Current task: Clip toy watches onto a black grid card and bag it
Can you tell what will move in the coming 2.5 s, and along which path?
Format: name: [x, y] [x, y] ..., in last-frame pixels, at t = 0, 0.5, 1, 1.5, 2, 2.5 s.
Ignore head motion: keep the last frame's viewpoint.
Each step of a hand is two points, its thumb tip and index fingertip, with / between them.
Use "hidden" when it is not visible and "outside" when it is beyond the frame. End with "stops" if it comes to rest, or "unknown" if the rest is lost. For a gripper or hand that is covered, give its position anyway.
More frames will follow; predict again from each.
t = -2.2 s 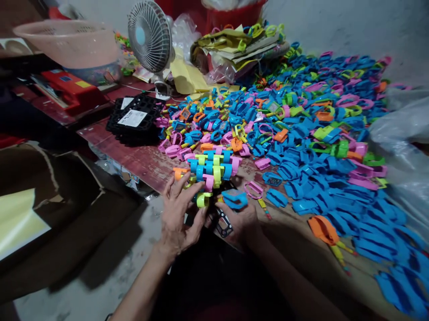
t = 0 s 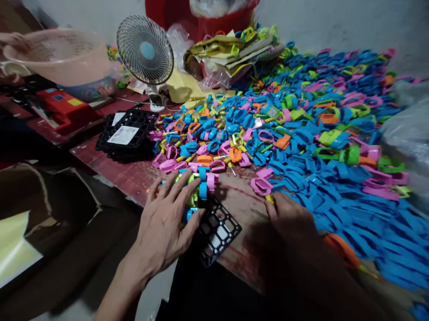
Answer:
black grid card with toy watches: [204, 214] [207, 212] [199, 199] stops
left hand: [200, 207]/[203, 180] [202, 203]/[194, 168] [206, 205]/[201, 173] [212, 203]/[205, 170] [160, 149]/[161, 138] [179, 153]/[185, 141]
right hand: [269, 200]/[271, 204] [263, 173]/[262, 176] [201, 142]/[200, 146] [196, 136]/[193, 136] [176, 124]/[175, 125] [193, 140]/[186, 139]

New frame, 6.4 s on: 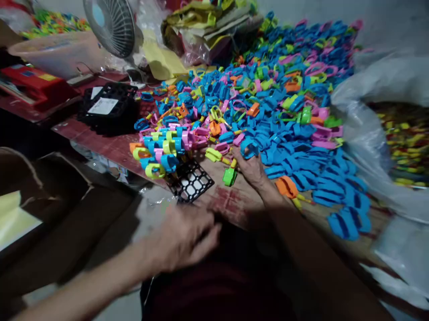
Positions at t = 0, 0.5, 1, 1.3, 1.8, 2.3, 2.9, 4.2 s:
black grid card with toy watches: [176, 167] [176, 167] [176, 167] [176, 167] [176, 167] [176, 167] [186, 174] [184, 174]
green toy watch: [230, 177] [230, 177] [230, 177] [230, 177] [230, 177] [230, 177] [199, 161] [197, 166]
blue toy watch: [249, 150] [247, 175] [242, 176] [226, 175] stops
left hand: [219, 230]/[208, 240] [195, 215]/[199, 219] [140, 131]/[150, 121] [120, 125]/[134, 116] [169, 152]/[170, 129] [169, 153]/[173, 133] [169, 154]/[174, 136] [170, 154]/[176, 138]
right hand: [233, 149]/[233, 155] [247, 181]/[246, 177] [252, 188]/[245, 186] [224, 185]/[221, 187] [247, 191]/[235, 185] [233, 160]/[227, 157] [188, 168]/[185, 167] [189, 169]/[188, 171]

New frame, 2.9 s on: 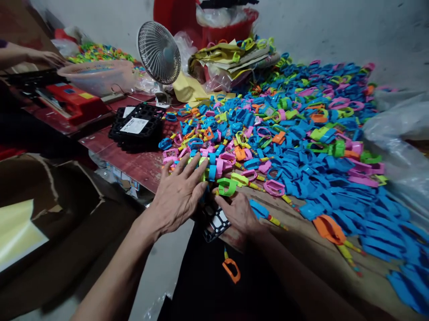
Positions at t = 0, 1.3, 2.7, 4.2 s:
black grid card with toy watches: [208, 198] [209, 197] [216, 193] [213, 198]
green toy watch: [227, 186] [223, 191] [211, 188] hidden
left hand: [206, 181]/[209, 161] [207, 181]/[210, 162] [213, 181]/[213, 156] [232, 181]/[228, 153]
right hand: [217, 195]/[212, 192] [217, 195]/[214, 196] [279, 218]/[277, 215] unknown

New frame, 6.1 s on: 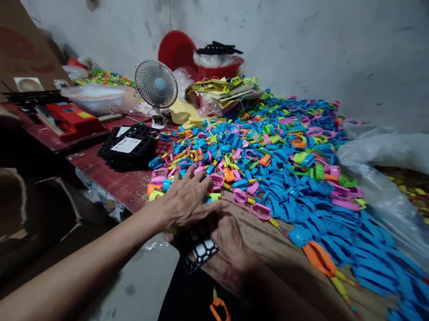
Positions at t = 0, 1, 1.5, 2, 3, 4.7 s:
black grid card with toy watches: [191, 221] [191, 219] [191, 219] [181, 226] [186, 214] [197, 203]
green toy watch: hidden [192, 211] [192, 211] [190, 215] [192, 212] [207, 197]
blue toy watch: hidden [204, 206] [204, 206] [203, 210] [204, 206] [217, 192]
lime yellow toy watch: hidden [214, 200] [214, 200] [213, 202] [213, 200] [223, 185]
blue toy watch: hidden hidden [258, 184] [236, 201] [167, 256] hidden
left hand: [219, 207]/[211, 186] [159, 158]/[168, 155] [168, 244]/[167, 234] [148, 223]/[147, 208] [155, 216]/[159, 201] [189, 229]/[190, 228]

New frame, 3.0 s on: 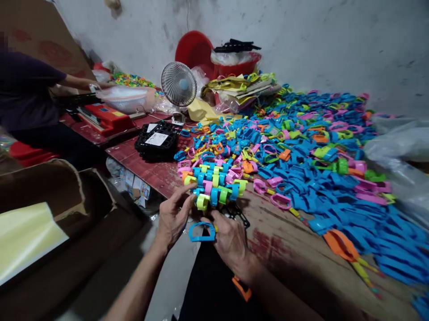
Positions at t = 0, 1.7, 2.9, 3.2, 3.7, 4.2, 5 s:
black grid card with toy watches: [218, 198] [221, 193] [223, 189] [229, 193] stops
green toy watch: [224, 195] [232, 186] [238, 188] [241, 186] [239, 189] [242, 185] [242, 185]
blue toy watch: [234, 192] [241, 182] [245, 183] [248, 182] [245, 185] stops
lime yellow toy watch: [241, 187] [247, 176] [249, 178] [253, 178] [250, 181] [251, 178] [251, 178]
blue toy watch: [202, 232] hidden [224, 204] [233, 201] [228, 203] [231, 200] hidden
left hand: [194, 197]/[195, 186] [217, 213]/[217, 213] [231, 205]/[236, 182] [231, 204]/[237, 179] [237, 204]/[238, 180] [236, 199]/[242, 174] [230, 199]/[240, 182]

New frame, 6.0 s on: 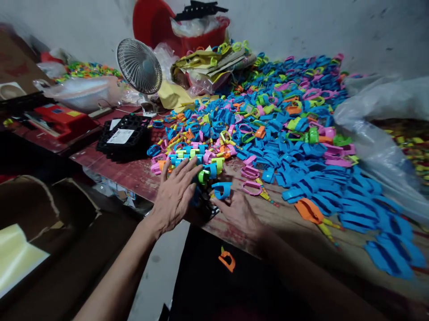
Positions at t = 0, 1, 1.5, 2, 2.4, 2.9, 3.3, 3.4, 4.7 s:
orange toy watch: [227, 260] [227, 260] [227, 260] [227, 260] [227, 260] [227, 260] [228, 277] [228, 281] [225, 189]
green toy watch: [203, 177] [203, 174] [203, 173] [206, 171] [207, 169] hidden hidden hidden [208, 175]
blue toy watch: [222, 190] [203, 190] [199, 194] [203, 196] [204, 183] hidden hidden hidden [202, 192]
left hand: [195, 184]/[205, 168] [207, 188]/[209, 163] [206, 191]/[200, 155] [207, 190]/[208, 160] [210, 188]/[206, 154] [219, 178]/[212, 158] [218, 178]/[211, 158] [217, 178]/[210, 158] [211, 188]/[213, 164]
right hand: [214, 198]/[214, 198] [213, 200]/[203, 198] [215, 192]/[207, 188] [207, 196]/[204, 192] [222, 190]/[215, 190] [261, 291]/[244, 286] unknown

